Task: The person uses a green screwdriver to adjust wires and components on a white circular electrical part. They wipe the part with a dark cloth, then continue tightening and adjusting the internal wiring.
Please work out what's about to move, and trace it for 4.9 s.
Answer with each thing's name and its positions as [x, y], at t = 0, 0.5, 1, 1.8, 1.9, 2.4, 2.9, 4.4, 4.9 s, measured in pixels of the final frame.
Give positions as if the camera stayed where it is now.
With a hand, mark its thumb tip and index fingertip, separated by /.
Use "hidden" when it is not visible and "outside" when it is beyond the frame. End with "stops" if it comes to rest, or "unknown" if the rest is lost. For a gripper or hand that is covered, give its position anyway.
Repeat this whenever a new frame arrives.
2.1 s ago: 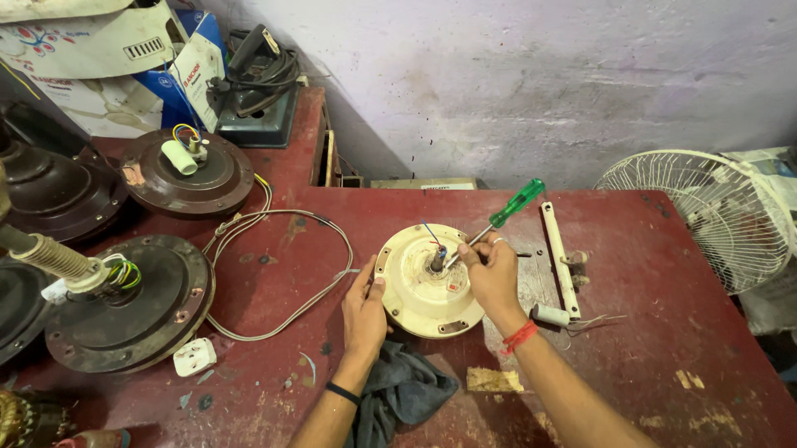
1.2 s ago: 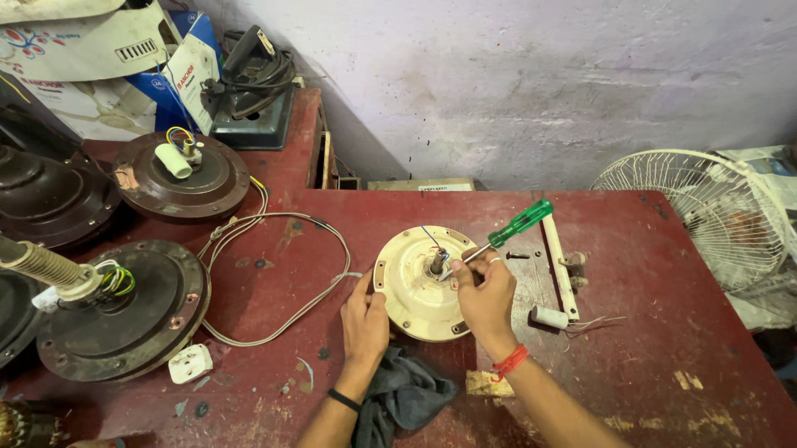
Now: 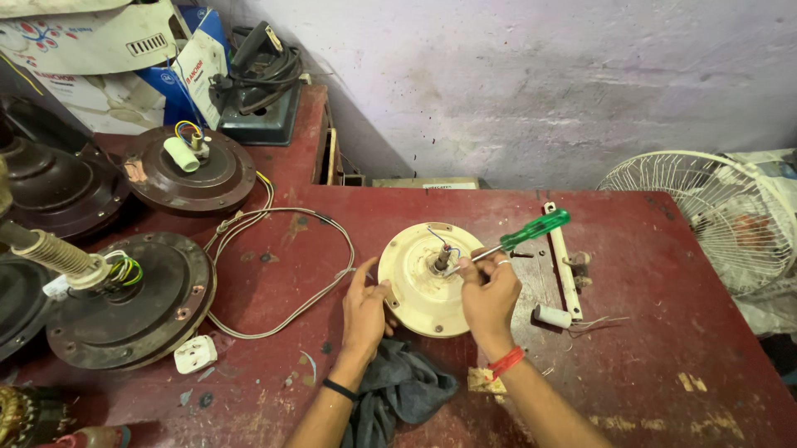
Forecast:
green-handled screwdriver: [508, 241] [504, 244] [516, 243] [512, 238] [505, 243] [507, 251] [504, 252] [521, 260] [509, 261]

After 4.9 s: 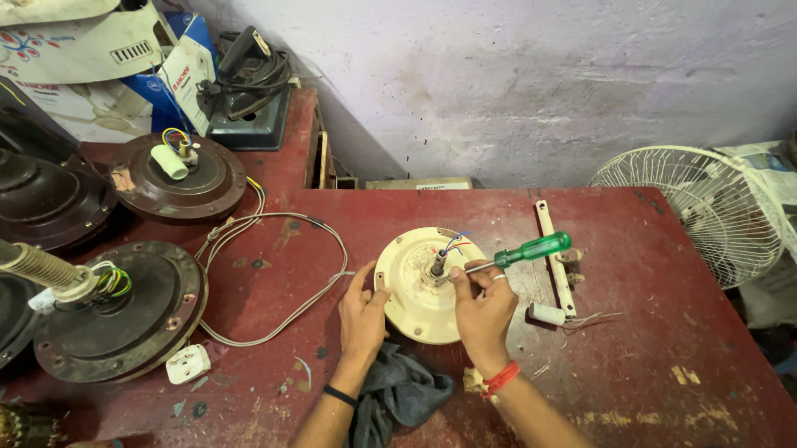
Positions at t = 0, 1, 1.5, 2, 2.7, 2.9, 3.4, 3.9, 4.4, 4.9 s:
green-handled screwdriver: [503, 259] [507, 259] [503, 268] [509, 266] [512, 265] [522, 256] [512, 254] [516, 273] [499, 344] [570, 330]
left hand: [384, 287]/[374, 261] [382, 280]/[373, 259] [378, 288]/[372, 270] [380, 288]/[377, 276] [382, 279]/[377, 276] [382, 279]/[377, 278] [383, 280]/[378, 279] [389, 287]/[376, 280] [413, 351]/[411, 330] [410, 335]/[414, 340]
right hand: [458, 268]/[469, 265] [460, 269]/[470, 265] [455, 272]/[466, 276] [461, 274]/[470, 274] [464, 275]/[474, 273] [474, 272]/[482, 269] [461, 272]/[470, 272] [467, 298]/[473, 291] [449, 363]/[453, 355] [519, 339]/[524, 336]

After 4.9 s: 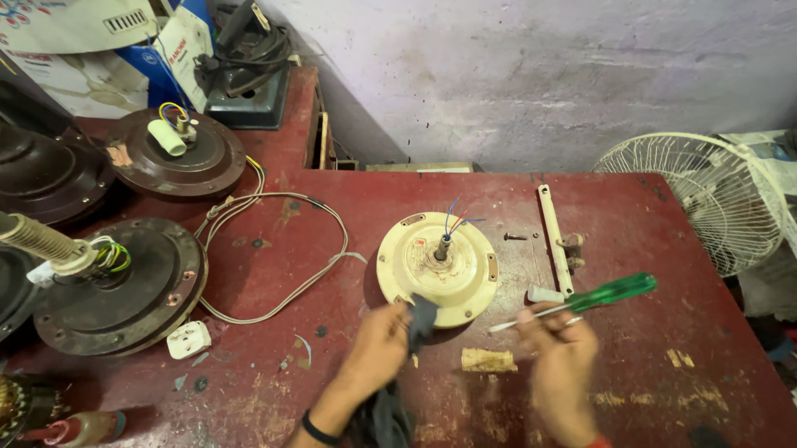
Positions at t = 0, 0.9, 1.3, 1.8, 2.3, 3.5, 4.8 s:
green-handled screwdriver: [577, 304] [527, 362] stops
dark grey cloth: [401, 361] [490, 368] [428, 398] [405, 404] [493, 317] [483, 347] [484, 345]
left hand: [411, 315]/[414, 320] [477, 356]/[509, 344] [402, 258]/[405, 239] [384, 250]/[376, 232] [391, 252]/[379, 231] [386, 252]/[380, 222] [385, 254]/[381, 229]
right hand: [520, 321]/[524, 318] [502, 306]/[485, 309] [461, 337]/[461, 329] [377, 404]/[371, 375] [498, 233]/[502, 219] [469, 289]/[455, 263] [479, 292]/[459, 259]

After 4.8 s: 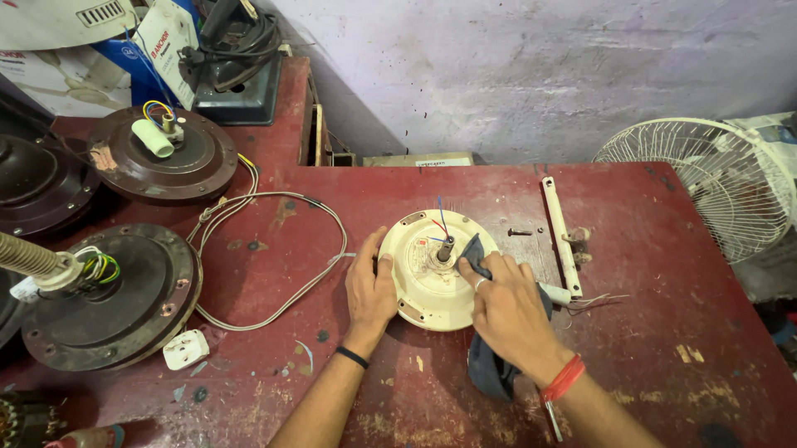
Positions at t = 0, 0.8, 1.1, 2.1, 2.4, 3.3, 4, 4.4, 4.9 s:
dark grey cloth: [492, 348] [495, 345] [502, 348] [494, 348] [519, 319] [490, 332] [489, 336] [495, 324] [490, 339]
left hand: [386, 256]/[381, 230] [386, 255]/[384, 233] [386, 255]/[385, 233] [437, 318]/[393, 228] [439, 313]/[388, 231] [443, 240]/[454, 221] [441, 237]/[446, 220] [446, 240]/[449, 223] [439, 237]/[452, 218]
right hand: [485, 295]/[463, 261] [474, 259]/[471, 243] [464, 299]/[463, 280] [456, 270]/[448, 254] [451, 283]/[447, 270] [455, 239]/[453, 233] [444, 251]/[450, 247] [464, 258]/[459, 247] [447, 247]/[450, 237]

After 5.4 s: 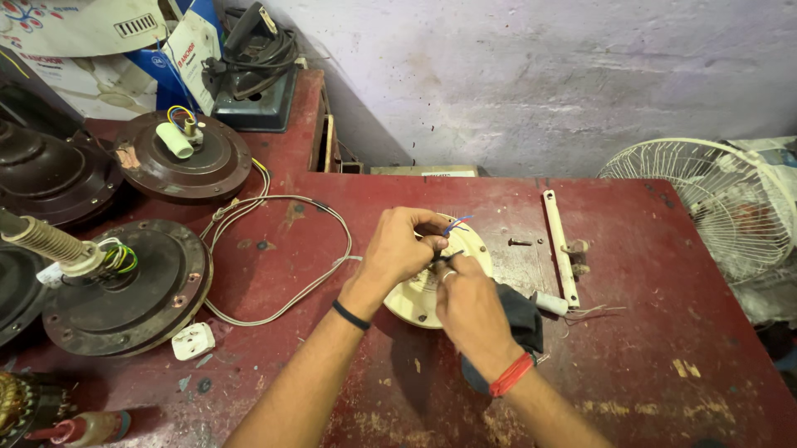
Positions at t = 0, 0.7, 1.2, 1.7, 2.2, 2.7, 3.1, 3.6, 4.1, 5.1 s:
dark grey cloth: [513, 326] [473, 341] [482, 345] [504, 324] [503, 325] [509, 325] [510, 324] [511, 323] [512, 327] [490, 353]
left hand: [442, 240]/[448, 223] [443, 299]/[441, 270] [381, 259]/[381, 243] [377, 255]/[375, 240] [374, 254]/[373, 237] [375, 255]/[374, 238] [375, 254]/[373, 237] [375, 255]/[375, 238] [375, 258]/[374, 241] [383, 236]/[390, 225]
right hand: [441, 283]/[438, 275] [463, 292]/[451, 281] [461, 302]/[459, 289] [414, 265]/[416, 250] [425, 281]/[420, 253] [442, 291]/[430, 261] [447, 293]/[435, 261] [439, 295]/[441, 260] [442, 294]/[443, 259] [464, 281]/[447, 257]

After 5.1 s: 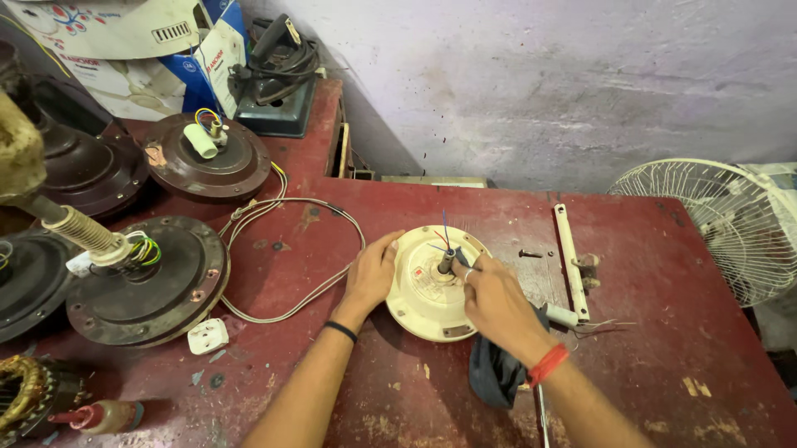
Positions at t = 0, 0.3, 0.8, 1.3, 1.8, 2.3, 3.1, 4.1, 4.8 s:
cream round fan motor housing: [441, 283] [434, 290] [430, 285] [426, 285] [425, 287] [427, 288] [428, 288] [430, 285] [434, 276]
dark grey cloth: [496, 358] [517, 344] [489, 352] [494, 353] [493, 353] [513, 335] [497, 346] [492, 357] [502, 353]
left hand: [393, 242]/[399, 232] [399, 235]/[394, 236] [392, 237]/[389, 235] [406, 231]/[406, 230] [412, 229]/[411, 230] [408, 230]/[407, 230] [405, 231]/[403, 232] [379, 270]/[388, 280] [384, 265]/[384, 258]
right hand: [472, 287]/[455, 264] [469, 315]/[449, 279] [471, 297]/[443, 270] [469, 282]/[440, 265] [464, 289]/[439, 267] [456, 319]/[431, 293] [473, 309]/[451, 276] [477, 288]/[454, 256] [470, 312]/[455, 270]

